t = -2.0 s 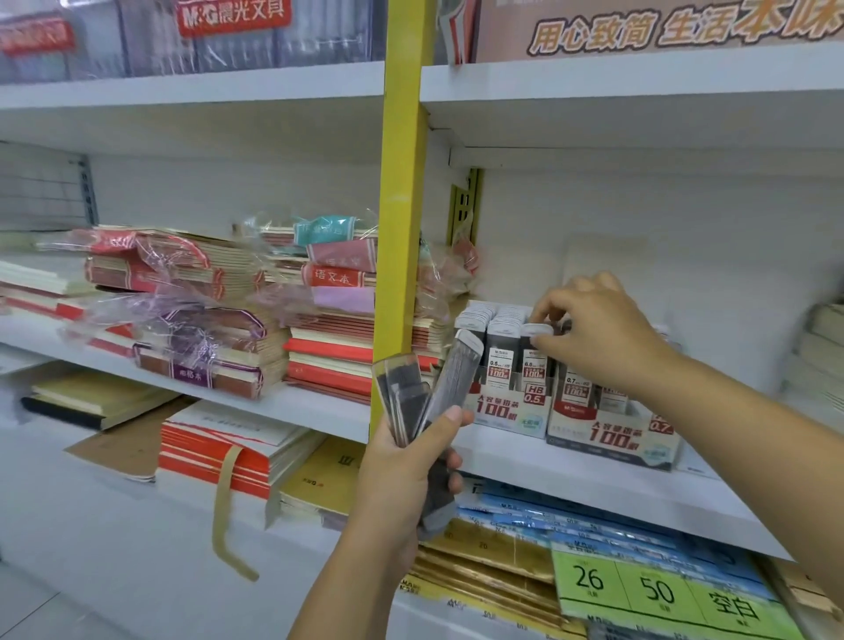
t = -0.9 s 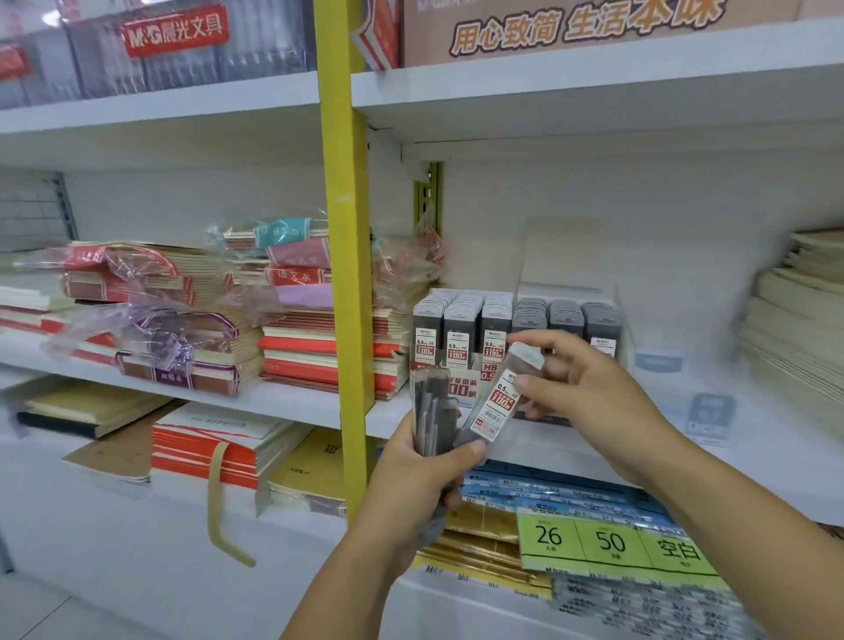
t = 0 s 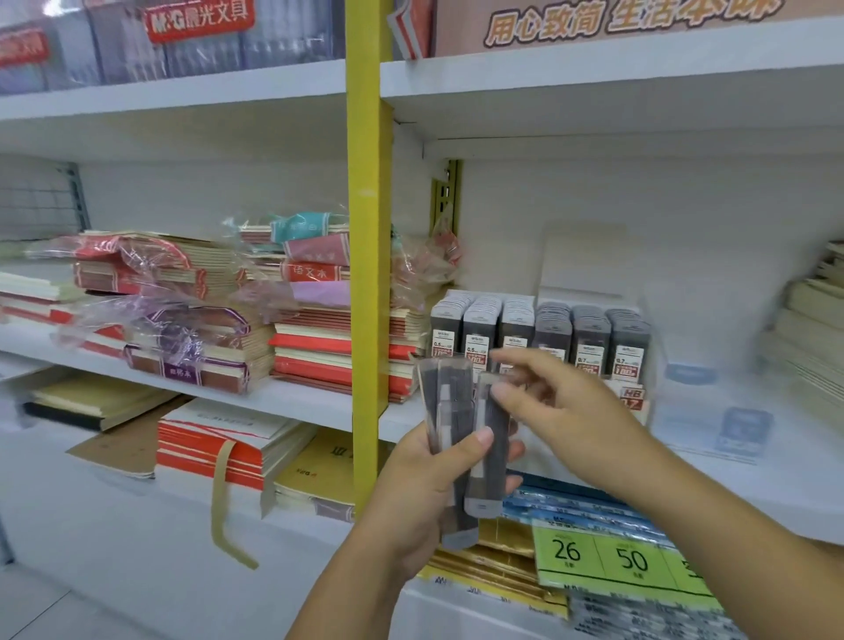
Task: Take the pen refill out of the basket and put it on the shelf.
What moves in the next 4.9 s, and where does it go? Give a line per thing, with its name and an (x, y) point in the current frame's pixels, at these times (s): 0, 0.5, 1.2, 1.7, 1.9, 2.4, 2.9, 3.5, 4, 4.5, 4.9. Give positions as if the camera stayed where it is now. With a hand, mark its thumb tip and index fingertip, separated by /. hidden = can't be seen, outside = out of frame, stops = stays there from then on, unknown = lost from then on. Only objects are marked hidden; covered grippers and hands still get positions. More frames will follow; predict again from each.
pencil lead refill case: (489, 446) (564, 442) (568, 431) (602, 352) (597, 358) (628, 360) (628, 360) (628, 360) hidden hidden hidden
pencil lead refill case: hidden hidden hidden (505, 445) (511, 445) (536, 458) (555, 435) (642, 312) (594, 358) (618, 356) (618, 356)
pencil lead refill case: hidden hidden hidden hidden hidden hidden hidden (501, 422) (512, 423) (558, 434) (565, 438)
pencil lead refill case: (446, 422) (460, 455) (453, 422) (468, 405) (473, 405) (488, 411) (446, 401) (476, 403) (482, 408) (517, 433) (469, 411)
left hand: (494, 427)/(501, 411) (522, 467)/(506, 439) (499, 418)/(494, 408) (500, 412)/(511, 399) (508, 411)/(520, 398) (528, 420)/(542, 420) (509, 433)/(491, 409) (502, 417)/(525, 414) (515, 417)/(528, 408) (555, 452)/(563, 426) (519, 432)/(512, 422)
right hand: (491, 384)/(476, 352) (557, 425)/(551, 404) (539, 432)/(518, 347) (593, 346)/(594, 313) (605, 346)/(606, 312) (535, 420)/(528, 392) (567, 441)/(550, 386) (642, 305)/(672, 267) (600, 349)/(593, 307) (552, 398)/(544, 392) (584, 432)/(567, 393)

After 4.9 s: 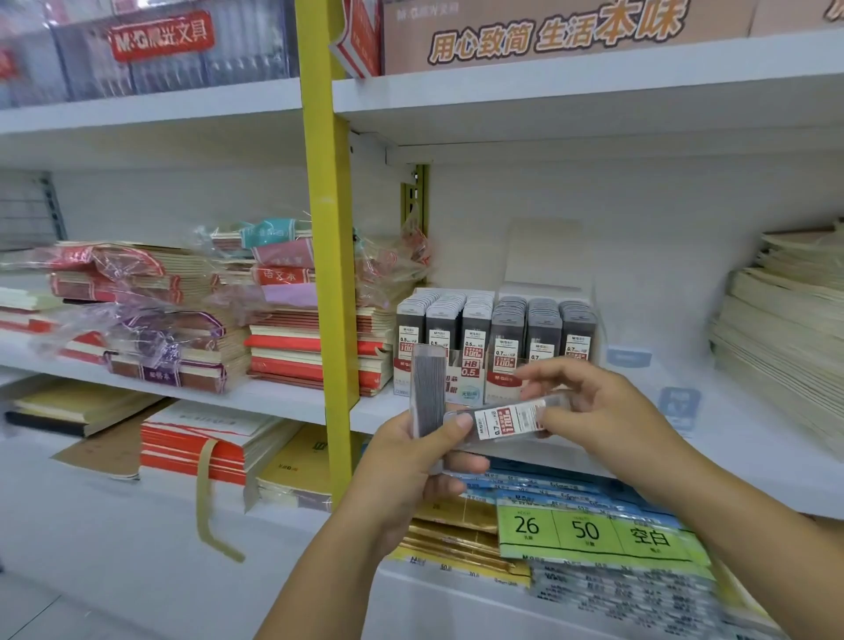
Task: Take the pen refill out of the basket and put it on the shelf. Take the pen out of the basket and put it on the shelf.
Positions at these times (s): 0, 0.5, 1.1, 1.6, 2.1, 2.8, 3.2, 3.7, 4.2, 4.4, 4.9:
pencil lead refill case: (512, 420) (588, 300) (543, 345) (543, 349) (543, 349) (543, 349) (543, 349) (543, 349) hidden hidden hidden
pencil lead refill case: (429, 400) (454, 388) (458, 393) (498, 421) (504, 434) (587, 330) (577, 347) (580, 356) hidden hidden hidden
left hand: (469, 415)/(467, 408) (460, 389)/(476, 400) (461, 395)/(479, 415) (513, 429)/(524, 402) (482, 415)/(486, 397) (514, 404)/(495, 343) (515, 406)/(497, 342) outside/(486, 607) outside outside outside
right hand: (530, 414)/(510, 378) (590, 295)/(613, 238) (545, 338)/(547, 307) (516, 386)/(502, 368) (518, 428)/(494, 396) (597, 307)/(603, 282) (592, 319)/(589, 307) (576, 559)/(558, 541) outside outside outside

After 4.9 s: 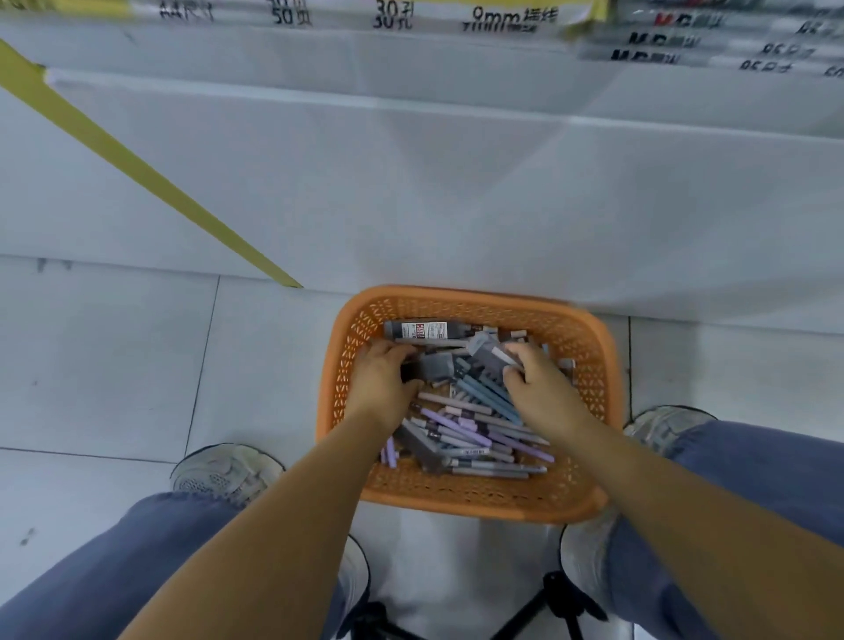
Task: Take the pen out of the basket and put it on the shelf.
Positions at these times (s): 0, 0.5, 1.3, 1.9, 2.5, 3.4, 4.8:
pencil lead refill case: (425, 330) (401, 343) (398, 422) (494, 372) (505, 382) (496, 372) hidden
pencil lead refill case: (430, 367) (320, 385) (297, 411) (368, 394) (382, 390) (423, 409) hidden
left hand: (417, 378)/(411, 346) (330, 392)/(323, 399) (321, 415)/(312, 419) (379, 400)/(379, 393) (419, 395)/(395, 389) (449, 382)/(467, 351) unknown
right hand: (501, 364)/(495, 341) (427, 343)/(423, 328) (395, 448)/(411, 412) (477, 393)/(485, 369) (490, 403)/(492, 377) (445, 377)/(453, 340) unknown

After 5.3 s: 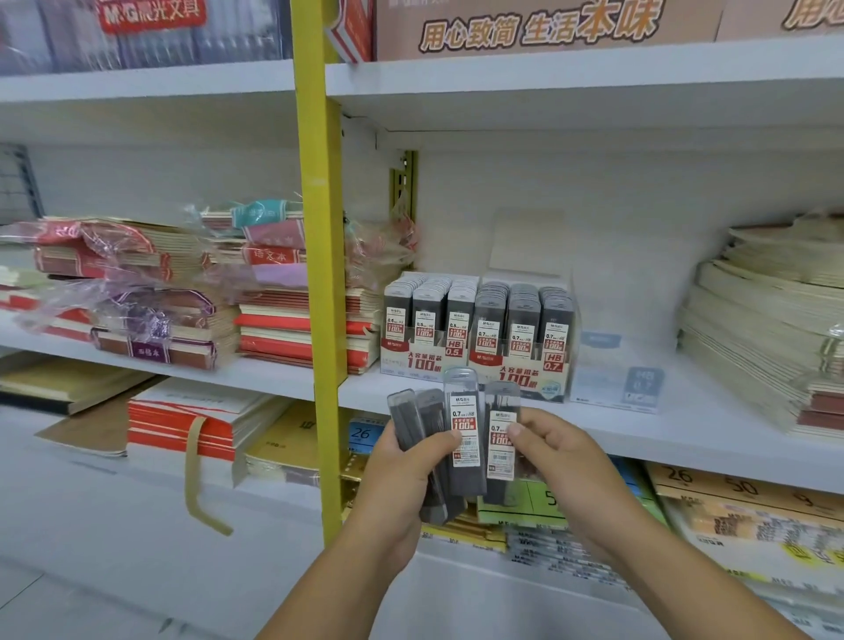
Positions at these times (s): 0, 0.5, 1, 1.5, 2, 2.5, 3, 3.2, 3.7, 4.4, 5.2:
pencil lead refill case: (500, 442) (578, 290) (554, 330) (557, 339) hidden hidden hidden hidden hidden hidden hidden
pencil lead refill case: (464, 433) (475, 390) (480, 385) (582, 272) (555, 331) (558, 317) (558, 317) (558, 317) (558, 317) hidden hidden
pencil lead refill case: hidden hidden hidden (466, 390) (480, 393) (481, 395) (495, 371) (497, 375) (564, 275) (546, 317) (546, 317)
pencil lead refill case: hidden hidden hidden hidden hidden (440, 401) (428, 404) (433, 408) (427, 388) (477, 394) (468, 382)
pencil lead refill case: (422, 446) (435, 401) (440, 398) (441, 383) (446, 385) (447, 400) (447, 416) (451, 424) (443, 411) (457, 388) (409, 380)
left hand: (457, 425)/(442, 407) (469, 388)/(458, 370) (474, 387)/(461, 368) (481, 371)/(475, 356) (492, 383)/(483, 369) (491, 383)/(485, 370) (475, 398)/(462, 384) (479, 398)/(465, 385) (466, 373)/(453, 385) (484, 392)/(484, 359) (452, 385)/(444, 361)
right hand: (504, 424)/(483, 421) (589, 269)/(598, 240) (554, 308)/(553, 284) (584, 258)/(597, 224) (565, 320)/(565, 297) (495, 359)/(484, 347) (501, 346)/(483, 325) (507, 333)/(483, 323) (586, 258)/(601, 233) (510, 336)/(499, 318) (490, 407)/(481, 354)

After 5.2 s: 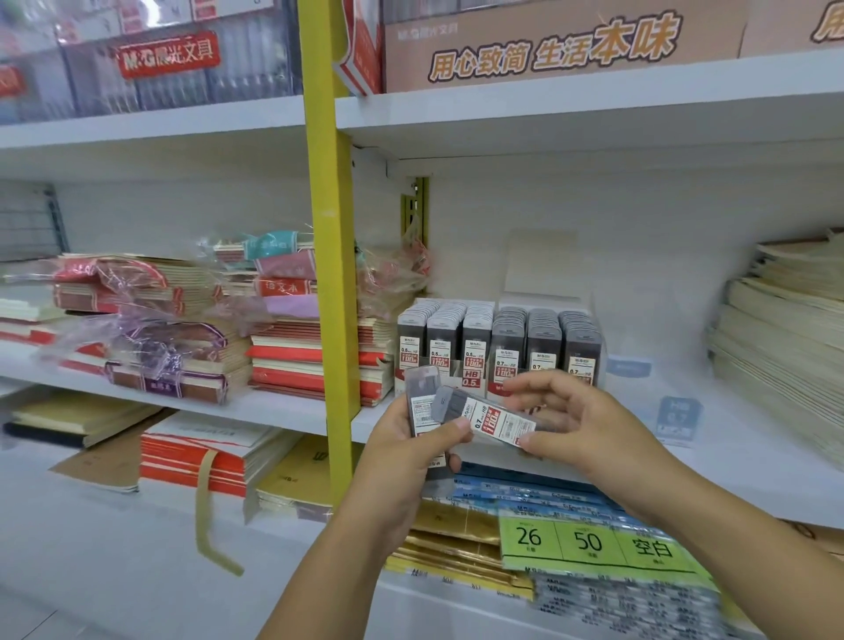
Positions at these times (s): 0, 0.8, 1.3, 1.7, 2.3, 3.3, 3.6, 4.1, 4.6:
pencil lead refill case: (488, 418) (552, 332) (540, 363) (544, 341) (544, 341) hidden hidden hidden hidden
pencil lead refill case: (425, 416) (447, 423) (461, 424) (492, 414) (507, 432) (539, 363) hidden hidden hidden
left hand: (471, 421)/(461, 394) (451, 400)/(459, 389) (470, 404)/(468, 391) (487, 447)/(481, 415) (472, 406)/(475, 383) (478, 425)/(468, 374) outside outside outside
right hand: (512, 444)/(500, 387) (558, 323)/(557, 285) (555, 349)/(553, 314) (522, 386)/(518, 364) (494, 416)/(471, 341) (552, 356)/(541, 315) (636, 639)/(619, 627) outside outside

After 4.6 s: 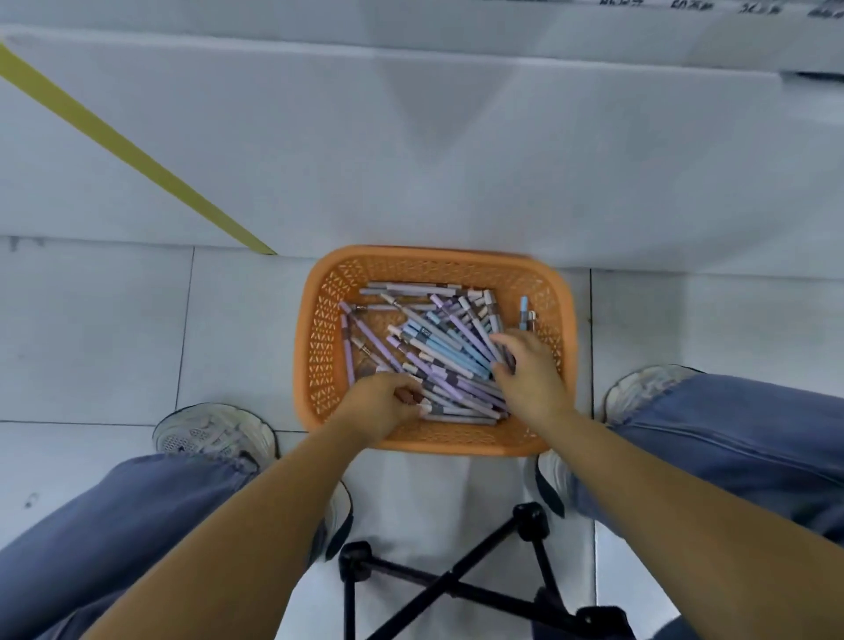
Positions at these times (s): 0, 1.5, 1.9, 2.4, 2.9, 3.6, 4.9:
pencil lead refill case: hidden (591, 343) (579, 346) (572, 306) (460, 230) hidden hidden
pencil lead refill case: hidden (530, 353) (524, 352) (435, 299) (285, 185) hidden hidden
left hand: (422, 410)/(418, 390) (531, 345)/(518, 330) (532, 341)/(530, 337) (432, 276)/(451, 270) (385, 176)/(369, 131) unknown
right hand: (497, 361)/(489, 335) (595, 323)/(591, 318) (571, 335)/(578, 314) (563, 287)/(553, 263) (440, 214)/(374, 137) unknown

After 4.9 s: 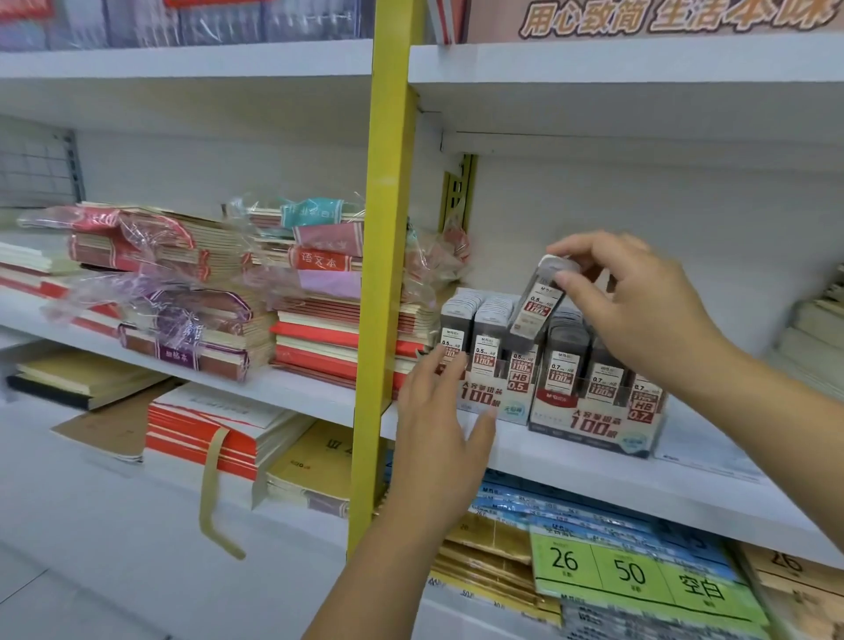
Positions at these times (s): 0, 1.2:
left hand: (490, 402)/(469, 343) outside
right hand: (557, 267)/(543, 250) outside

